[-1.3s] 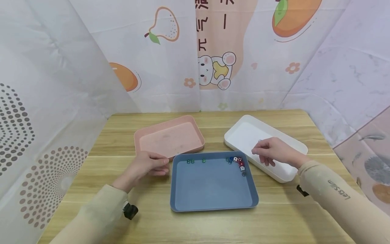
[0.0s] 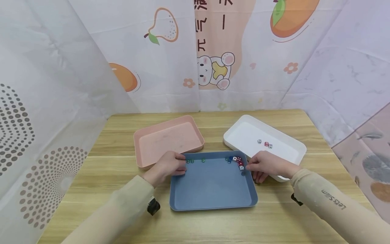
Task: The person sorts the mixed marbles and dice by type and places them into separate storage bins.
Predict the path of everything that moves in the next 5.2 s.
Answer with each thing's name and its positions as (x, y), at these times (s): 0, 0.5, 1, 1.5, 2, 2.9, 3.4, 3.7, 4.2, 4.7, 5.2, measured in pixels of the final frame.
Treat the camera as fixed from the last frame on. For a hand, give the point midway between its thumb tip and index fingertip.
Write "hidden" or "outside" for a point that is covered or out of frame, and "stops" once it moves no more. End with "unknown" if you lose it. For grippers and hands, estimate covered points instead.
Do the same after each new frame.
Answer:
green glass marble: (188, 161) (190, 161) (194, 161) (196, 161) hidden hidden hidden hidden hidden (174, 126) hidden
left hand: (184, 162) (188, 164) (190, 163) (195, 164) (195, 165) (196, 170) (195, 164) (188, 149) (178, 136) (174, 129) (172, 127)

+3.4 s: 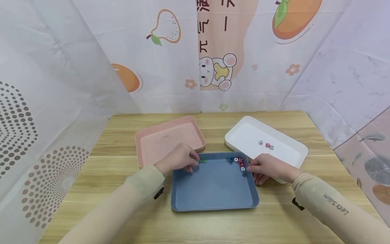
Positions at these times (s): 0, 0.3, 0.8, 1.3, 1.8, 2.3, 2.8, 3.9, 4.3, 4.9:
green glass marble: hidden hidden hidden (175, 126) hidden hidden hidden (186, 122) stops
left hand: (197, 165) (190, 150) (179, 137) (175, 129) (173, 128) (173, 130) (173, 132) (168, 126) (178, 137) (196, 156)

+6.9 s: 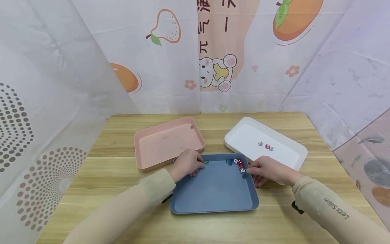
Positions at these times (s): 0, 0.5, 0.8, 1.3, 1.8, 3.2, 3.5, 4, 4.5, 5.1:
green glass marble: (203, 163) hidden hidden hidden (196, 149) (172, 126) hidden hidden hidden hidden
left hand: (203, 167) (202, 168) (201, 169) (201, 167) (194, 152) (170, 128) (167, 128) (165, 130) (163, 133) (162, 134)

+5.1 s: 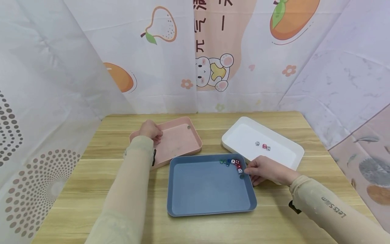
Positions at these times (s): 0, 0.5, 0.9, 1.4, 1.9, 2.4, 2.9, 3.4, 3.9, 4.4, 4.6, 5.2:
left hand: (158, 135) (158, 126) (168, 128) (193, 142) (208, 153) (217, 162) (222, 165) (222, 167) (220, 170) (216, 170) (213, 167) (199, 150)

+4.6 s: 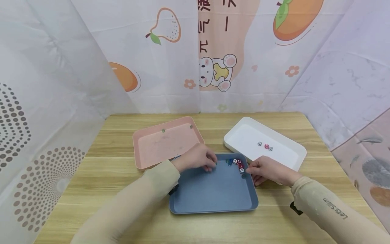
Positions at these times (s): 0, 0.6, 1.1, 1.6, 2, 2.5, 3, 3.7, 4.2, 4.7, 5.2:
left hand: (215, 166) (202, 149) (187, 136) (180, 131) (172, 129) (170, 130) (170, 131) (176, 126) (192, 134) (213, 147) (225, 159)

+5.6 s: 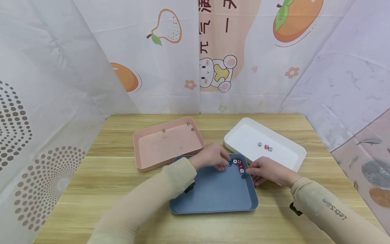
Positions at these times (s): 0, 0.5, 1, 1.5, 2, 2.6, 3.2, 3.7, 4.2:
teal glass marble: (230, 164) (231, 165) (231, 167) (230, 167) (217, 154) (203, 140) (182, 126) (173, 125) (172, 129)
left hand: (228, 165) (230, 167) (229, 170) (229, 172) (223, 163) (201, 142) (180, 128) (171, 127) (169, 131)

